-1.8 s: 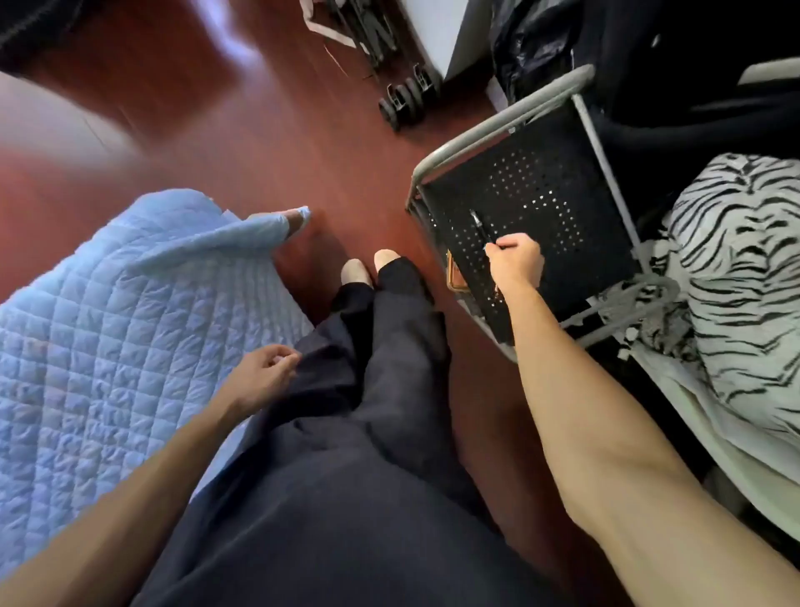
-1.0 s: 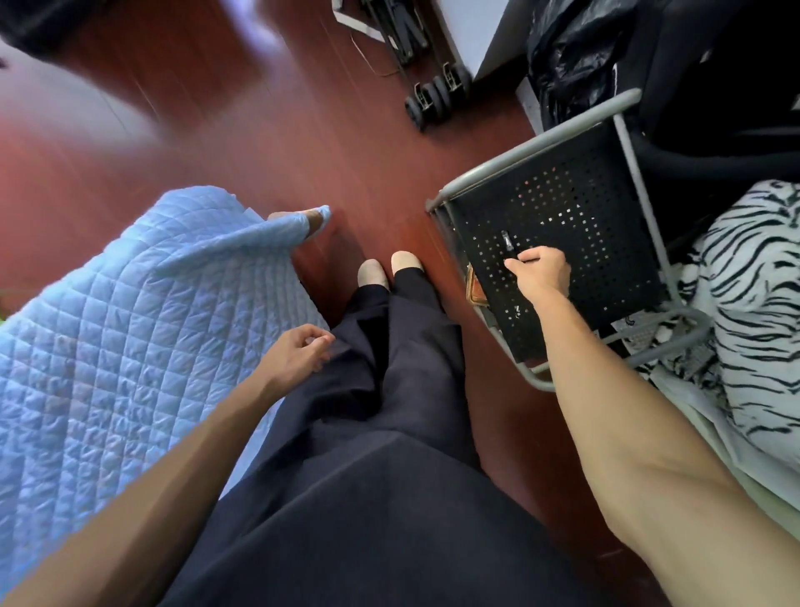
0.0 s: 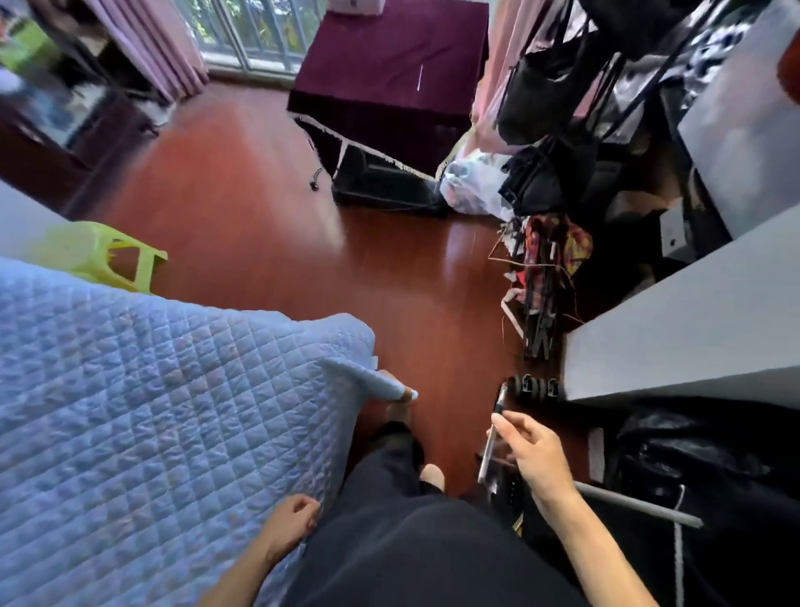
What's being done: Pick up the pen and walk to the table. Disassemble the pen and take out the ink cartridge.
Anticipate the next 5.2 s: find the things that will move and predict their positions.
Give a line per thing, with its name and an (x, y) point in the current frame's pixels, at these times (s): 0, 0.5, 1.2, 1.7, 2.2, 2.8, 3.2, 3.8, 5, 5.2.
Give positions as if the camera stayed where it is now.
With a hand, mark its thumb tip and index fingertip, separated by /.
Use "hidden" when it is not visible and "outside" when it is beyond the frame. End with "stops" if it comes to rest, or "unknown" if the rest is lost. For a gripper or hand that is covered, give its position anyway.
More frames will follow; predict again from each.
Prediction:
clear pen barrel with black grip: (492, 434) (475, 304) (452, 156) (419, 90) (401, 42) (390, 6) (384, 29) (379, 69) (383, 53) (384, 50)
clear pen cap with clip: (502, 395) (485, 272) (452, 130) (422, 68) (404, 25) outside (389, 23) (384, 61) (389, 46) (389, 48)
left hand: (310, 518)/(313, 530) (327, 352)/(328, 357) (334, 256)/(340, 266) (319, 169)/(322, 170) (315, 100)/(320, 105) (332, 49)/(335, 53) (383, 21)/(386, 24) (382, 63)/(385, 66) (384, 47)/(389, 52) (383, 47)/(389, 53)
right hand: (494, 422)/(492, 424) (479, 290)/(476, 293) (452, 145)/(449, 148) (421, 80)/(419, 83) (402, 34)/(399, 38) (392, 4)/(389, 3) (385, 31)/(386, 29) (387, 60)/(385, 53) (387, 43)/(385, 52) (388, 47)/(387, 51)

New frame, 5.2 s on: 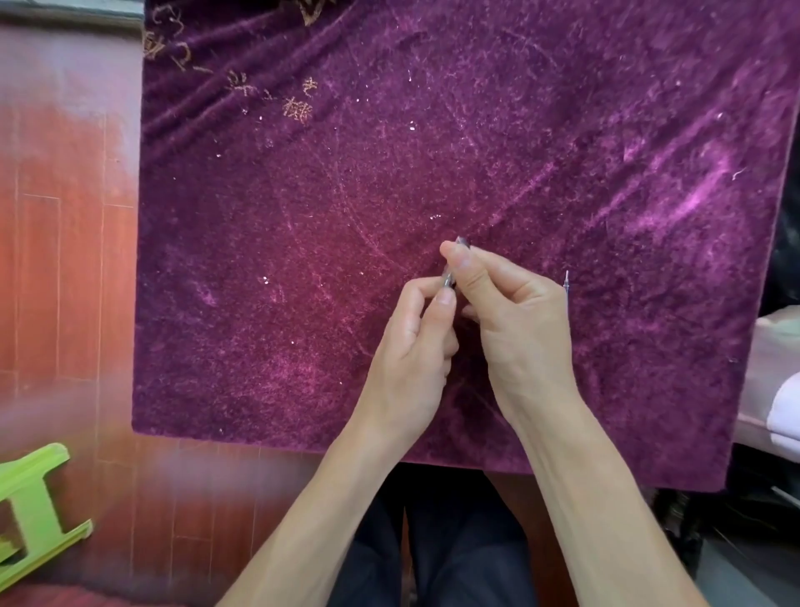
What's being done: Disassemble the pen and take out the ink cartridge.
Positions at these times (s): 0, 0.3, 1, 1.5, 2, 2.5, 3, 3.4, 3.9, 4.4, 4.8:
clear pen barrel with black grip: (446, 295) (419, 287) (397, 264) (402, 268) (442, 301) (444, 307) (453, 305) (455, 309) (450, 314) (456, 312) (459, 300)
clear pen cap with clip: (460, 247) (466, 182) (433, 169) stops
small metal pen tip cone: hidden (421, 263) (399, 239) (405, 245) (453, 272) (458, 276) (464, 272) (464, 273) (459, 283) (463, 283) (469, 266)
left hand: (445, 289)/(466, 302) (421, 286)/(431, 290) (397, 261)/(414, 264) (397, 269)/(410, 277) (435, 303)/(448, 315) (435, 311)/(444, 331) (446, 308)/(460, 328) (443, 309)/(464, 328) (436, 313)/(456, 324) (443, 310)/(463, 325) (449, 301)/(466, 313)
right hand: (457, 257)/(450, 252) (464, 170)/(474, 174) (429, 152)/(439, 150) (469, 204)/(455, 212) (451, 285)/(446, 287) (456, 285)/(446, 292) (458, 284)/(450, 294) (461, 289)/(450, 293) (469, 288)/(448, 294) (474, 277)/(448, 281) (480, 257)/(466, 261)

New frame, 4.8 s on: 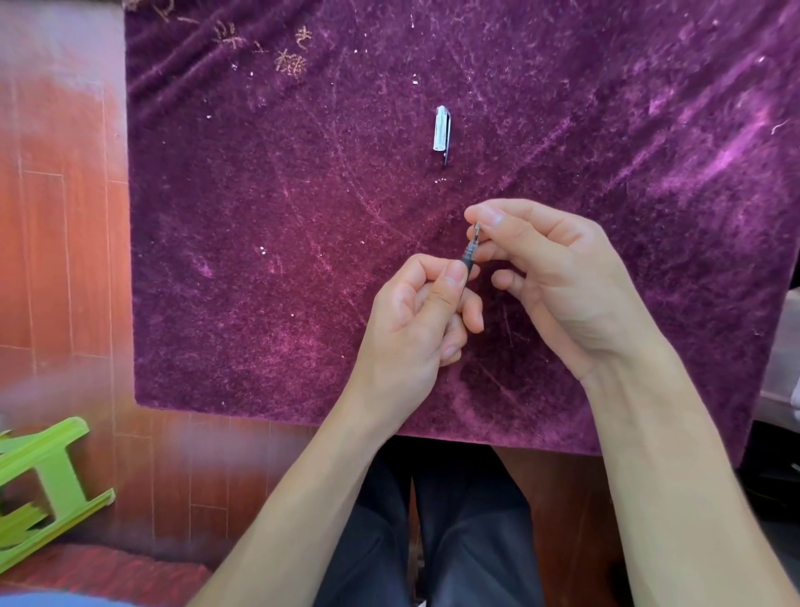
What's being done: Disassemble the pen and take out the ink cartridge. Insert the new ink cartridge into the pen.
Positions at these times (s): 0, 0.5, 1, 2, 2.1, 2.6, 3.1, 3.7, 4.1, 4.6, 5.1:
clear pen barrel with black grip: (465, 268) (447, 229) (437, 213) (436, 223) (443, 231) (451, 289) (424, 308) (398, 308) (390, 309) (340, 329) (320, 324)
small metal pen tip cone: (476, 230) (482, 136) (471, 130) (476, 135) stops
thin ink cartridge: hidden hidden hidden hidden hidden hidden (434, 271) (423, 225) (456, 211) (345, 272) (337, 272)
left hand: (453, 268)/(472, 281) (437, 235)/(453, 251) (424, 217)/(438, 235) (430, 227)/(446, 239) (435, 233)/(453, 247) (443, 291)/(463, 305) (414, 315)/(431, 325) (389, 315)/(408, 325) (382, 316)/(401, 327) (332, 338)/(351, 347) (313, 333)/(330, 343)
right hand: (487, 220)/(473, 225) (496, 134)/(495, 123) (478, 140)/(474, 129) (521, 135)/(518, 121) (506, 184)/(492, 179) (467, 267)/(457, 272) (446, 259)/(436, 264) (445, 165)/(431, 181) (488, 141)/(475, 155) (352, 212)/(350, 235) (338, 210)/(336, 234)

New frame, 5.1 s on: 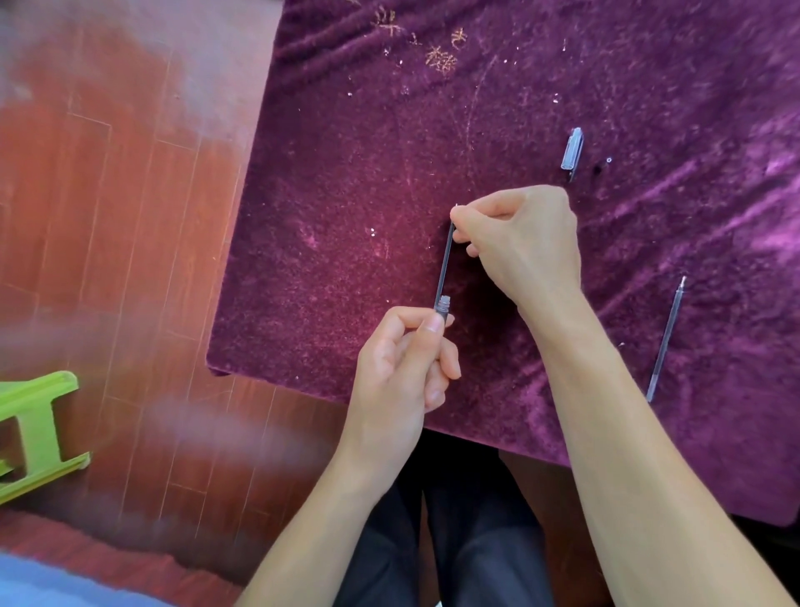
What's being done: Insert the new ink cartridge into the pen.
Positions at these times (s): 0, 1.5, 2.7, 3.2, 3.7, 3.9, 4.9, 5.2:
clear pen barrel with black grip: (441, 313) (602, 309) (579, 301) (582, 307) (569, 304) (569, 306) (571, 310) (570, 303)
thin ink cartridge: (666, 340) (706, 344) (699, 270) (710, 261) (696, 261) (693, 262) (656, 269) (634, 271)
left hand: (433, 320)/(447, 334) (594, 312)/(602, 328) (570, 303)/(572, 318) (570, 309)/(569, 326) (558, 307)/(559, 322) (558, 309)/(555, 324) (561, 313)/(562, 324) (560, 306)/(561, 320)
right hand: (463, 206)/(455, 229) (686, 278)/(689, 292) (733, 244)/(728, 260) (750, 229)/(739, 239) (738, 227)/(730, 237) (737, 229)/(726, 238) (667, 235)/(659, 238) (628, 254)/(620, 255)

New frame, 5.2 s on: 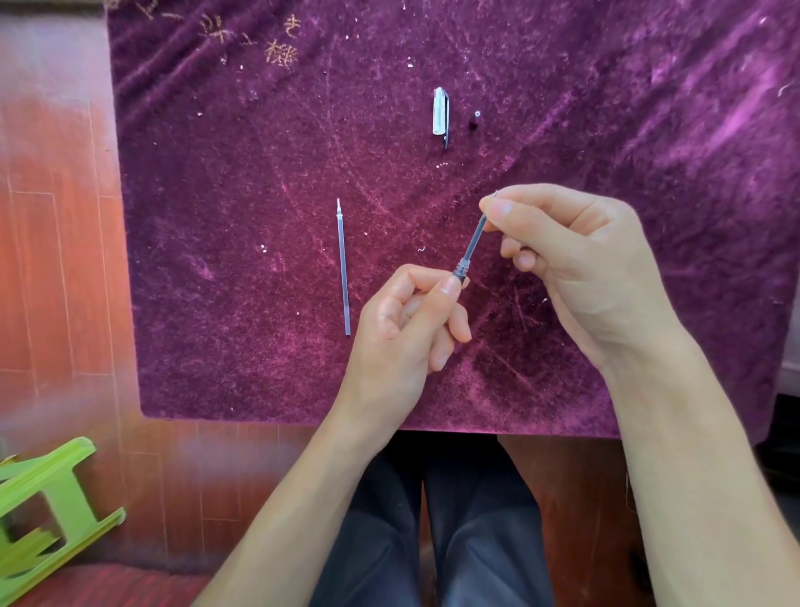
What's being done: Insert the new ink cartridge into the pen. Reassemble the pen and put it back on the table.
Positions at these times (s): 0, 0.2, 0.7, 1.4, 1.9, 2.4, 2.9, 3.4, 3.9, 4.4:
clear pen barrel with black grip: (459, 275) (456, 271) (449, 261) (421, 221) (434, 227) (446, 244) (451, 239) (439, 235) stops
small metal pen tip cone: (476, 116) (476, 116) (476, 116) (478, 116) (455, 186) (455, 218) (457, 218) (440, 218) (448, 214) (448, 221)
thin ink cartridge: (476, 235) (467, 243) (459, 237) (429, 190) (443, 200) hidden hidden hidden hidden hidden
left hand: (446, 282)/(458, 294) (443, 276)/(456, 290) (438, 266)/(452, 281) (409, 227)/(429, 241) (420, 234)/(435, 248) (433, 250)/(447, 262) (437, 247)/(456, 256) (428, 243)/(450, 256) stops
right hand: (499, 212)/(491, 215) (486, 229)/(476, 233) (467, 243)/(459, 242) (477, 119)/(478, 111) (468, 181)/(457, 182) (470, 215)/(459, 217) (467, 219)/(453, 224) (447, 215)/(438, 219) (460, 199)/(435, 209) (453, 212)/(441, 219)

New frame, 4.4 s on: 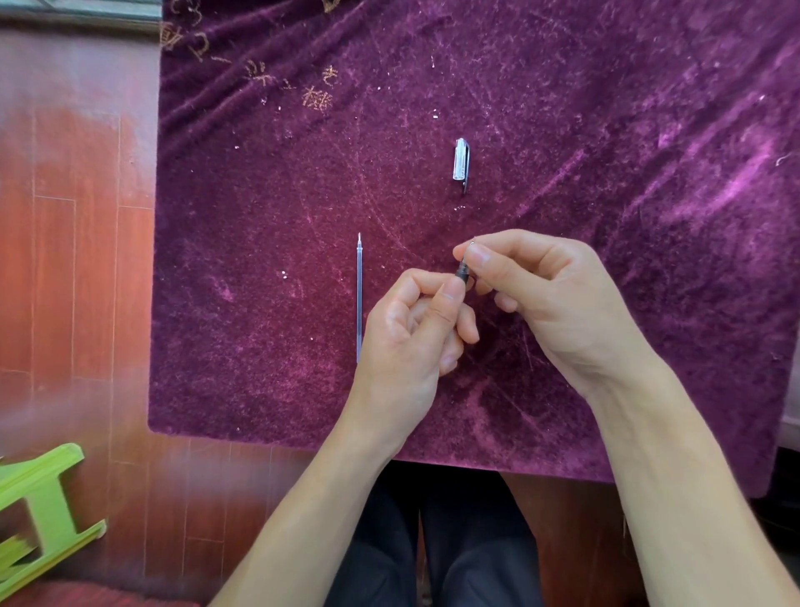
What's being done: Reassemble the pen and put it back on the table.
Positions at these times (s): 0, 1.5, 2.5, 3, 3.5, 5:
clear pen barrel with black grip: (460, 278) (439, 261) (410, 309) (455, 311) (471, 303) (478, 323)
clear pen cap with clip: (461, 160) (461, 160) (461, 167) (501, 222) (494, 237) (485, 280)
small metal pen tip cone: (465, 264) (441, 229) (405, 237) (474, 251) hidden hidden
left hand: (447, 284)/(464, 298) (433, 268)/(450, 285) (411, 276)/(423, 280) (454, 299)/(461, 292) (465, 299)/(480, 291) (474, 320)/(480, 328)
right hand: (471, 256)/(459, 262) (447, 238)/(430, 242) (463, 149)/(457, 139) (515, 217)/(512, 201) (506, 232)/(502, 214) (494, 287)/(496, 261)

